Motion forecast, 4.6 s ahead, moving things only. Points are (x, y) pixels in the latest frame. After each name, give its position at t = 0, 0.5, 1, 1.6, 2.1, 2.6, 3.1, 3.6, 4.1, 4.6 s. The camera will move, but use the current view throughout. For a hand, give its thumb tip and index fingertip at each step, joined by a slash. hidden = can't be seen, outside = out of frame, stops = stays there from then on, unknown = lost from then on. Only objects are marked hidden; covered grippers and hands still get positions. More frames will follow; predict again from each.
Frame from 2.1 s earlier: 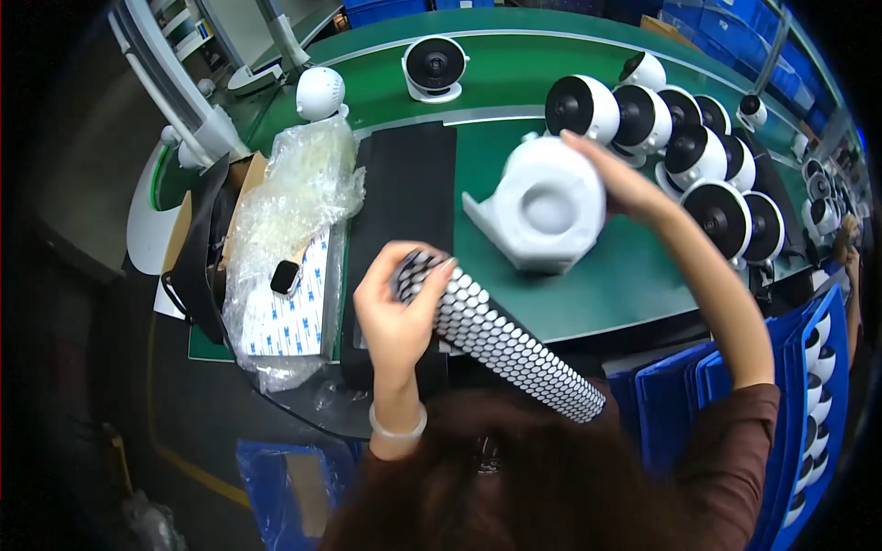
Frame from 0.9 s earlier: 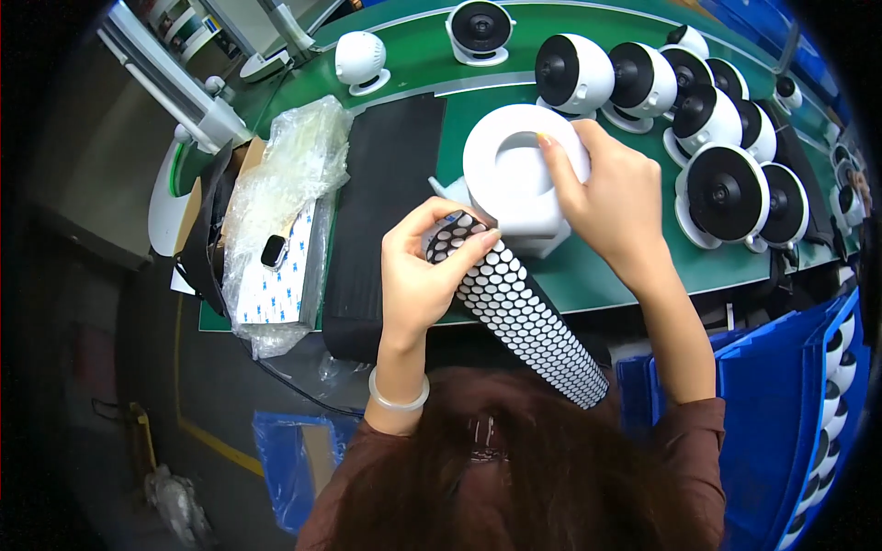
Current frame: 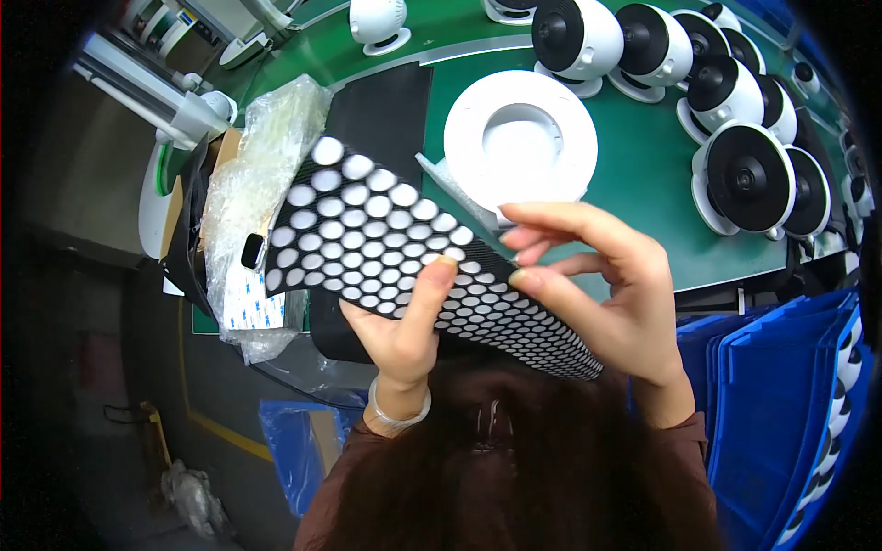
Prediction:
black sheet of round adhesive pads: (420, 269) (419, 268) (446, 276) (433, 230) (420, 223) (391, 261) (400, 270) (411, 296) (419, 291) (435, 246)
left hand: (446, 270)/(369, 207) (466, 266)/(348, 206) (478, 268)/(466, 246) (453, 235)/(432, 191) (458, 226)/(438, 187) (431, 262)/(324, 221) (457, 286)/(335, 222) (473, 282)/(412, 231) (474, 278)/(444, 244) (483, 250)/(355, 191)
right hand: (519, 273)/(512, 244) (513, 263)/(524, 241) (521, 267)/(520, 250) (542, 184)/(546, 174) (526, 185)/(535, 183) (521, 247)/(517, 218) (505, 282)/(511, 263) (513, 284)/(519, 267) (512, 281)/(520, 260) (616, 180)/(617, 177)

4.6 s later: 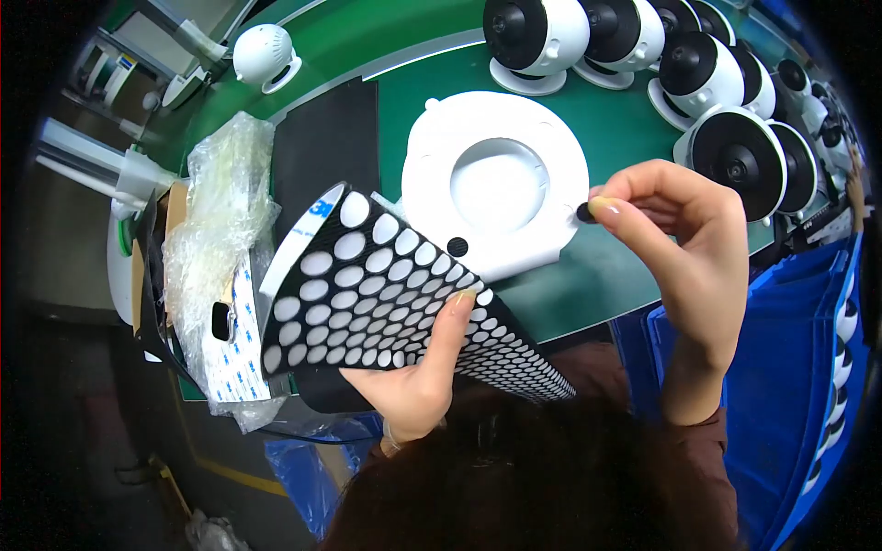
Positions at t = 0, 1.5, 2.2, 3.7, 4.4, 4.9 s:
black sheet of round adhesive pads: (407, 310) (397, 345) (409, 357) (407, 309) (378, 354) (383, 357)
left hand: (459, 304)/(306, 262) (452, 329)/(306, 290) (466, 327)/(442, 306) (458, 312)/(322, 263) (429, 330)/(280, 313) (426, 327)/(274, 327)
right hand: (603, 207)/(603, 201) (508, 344)/(522, 327) (520, 338)/(526, 320) (624, 95)/(610, 41) (506, 350)/(514, 336) (505, 345)/(516, 333)

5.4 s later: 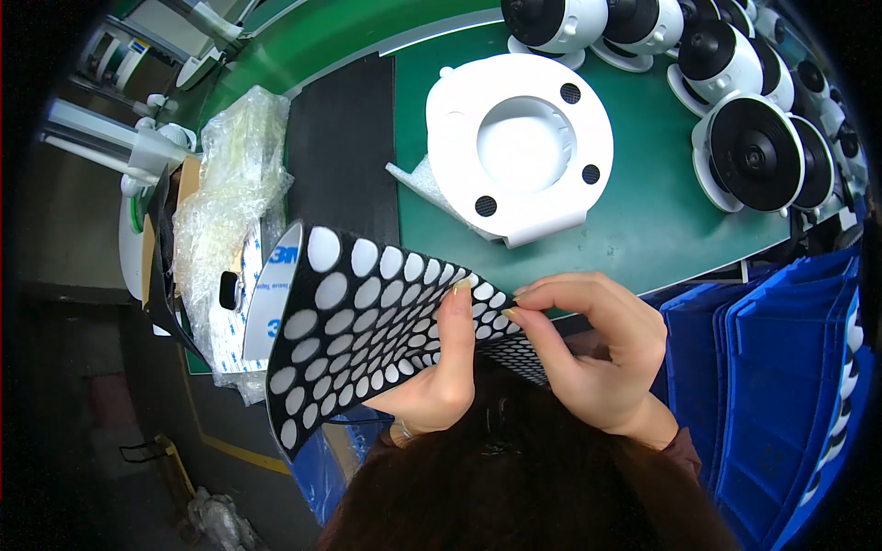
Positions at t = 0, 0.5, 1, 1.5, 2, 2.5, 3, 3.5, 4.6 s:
black sheet of round adhesive pads: (402, 324) (400, 320) (392, 299) (424, 247) (406, 249) (347, 284) (343, 304) (335, 314) (343, 299)
small white fan with black grille: (520, 146) (520, 146) (520, 146) (520, 146) (517, 149) (521, 125) outside outside hidden
small white fan with black grille: (176, 139) (176, 139) (176, 139) (176, 139) (176, 139) (176, 139) (176, 139) (176, 139) (293, 14)
left hand: (456, 298)/(304, 271) (454, 293)/(306, 272) (442, 268)/(295, 247) (479, 256)/(405, 200) (472, 255)/(410, 201) (382, 275)/(313, 228) (365, 293)/(320, 261) (375, 316)/(327, 272) (353, 287)/(304, 257)
right hand: (525, 313)/(538, 299) (529, 312)/(538, 297) (542, 315)/(545, 309) (511, 107)/(523, 96) (509, 88)/(516, 76) (448, 42)/(472, 57) outside (460, 1)/(438, 8) outside

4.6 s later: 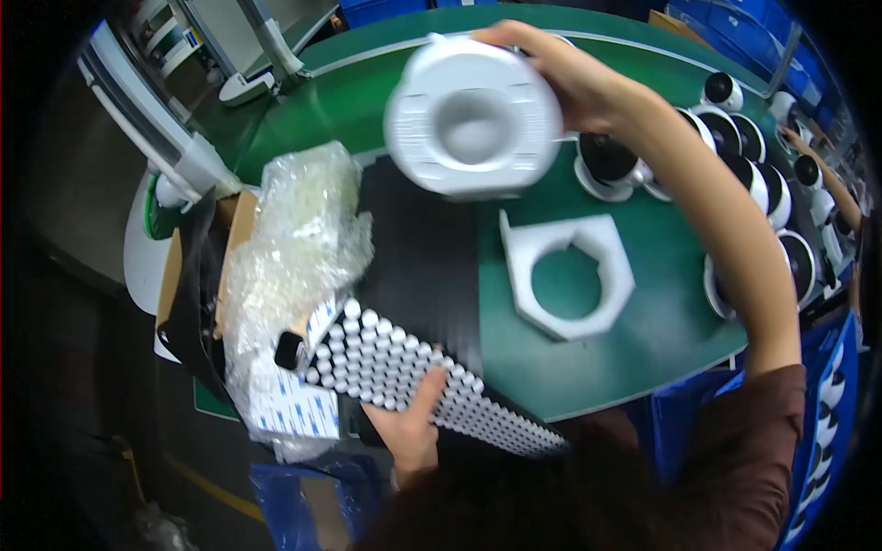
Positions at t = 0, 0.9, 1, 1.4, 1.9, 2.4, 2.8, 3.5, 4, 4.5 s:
black sheet of round adhesive pads: (420, 383) (469, 390) (469, 383) (467, 408) (471, 443) (452, 431) (415, 433) (481, 343) (438, 376) (449, 413)
small white fan with black grille: (473, 118) (585, 264) stops
left hand: (434, 374)/(382, 336) (510, 379)/(454, 344) (520, 395)/(465, 353) (561, 411)/(496, 376) (572, 417)/(565, 401) (545, 407)/(558, 400) (543, 401)/(527, 390) (549, 375)/(533, 335) (522, 396)/(444, 346) (511, 404)/(392, 375)
right hand: (481, 42)/(465, 85) (581, 405)/(579, 379) (579, 400)/(581, 384) (588, 392)/(601, 377) (592, 395)/(604, 384) (593, 396)/(599, 387) (591, 396)/(595, 391) (614, 334)/(618, 329) (624, 355)/(627, 345) (587, 401)/(598, 390)

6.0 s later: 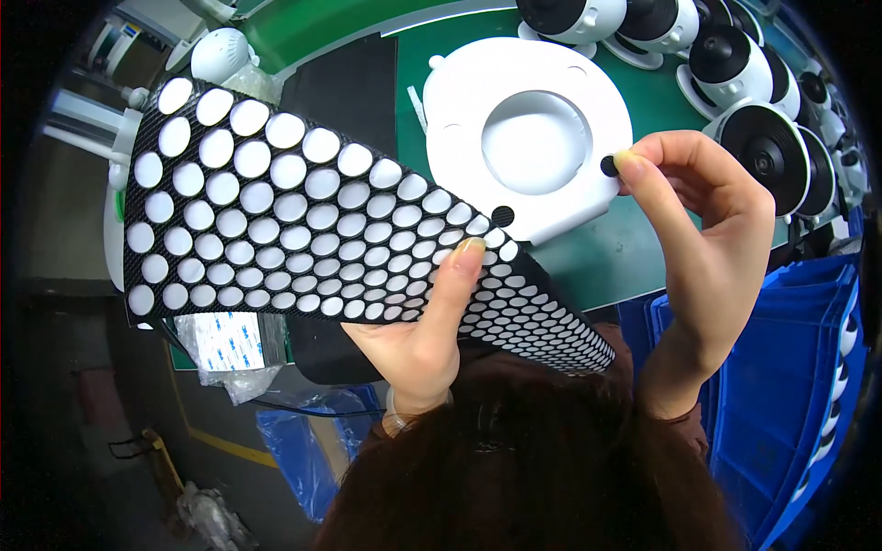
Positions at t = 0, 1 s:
black sheet of round adhesive pads: (358, 241) (331, 277)
left hand: (450, 249)/(322, 193) (462, 308)/(375, 251)
right hand: (623, 159)/(633, 158) (528, 310)/(533, 280)

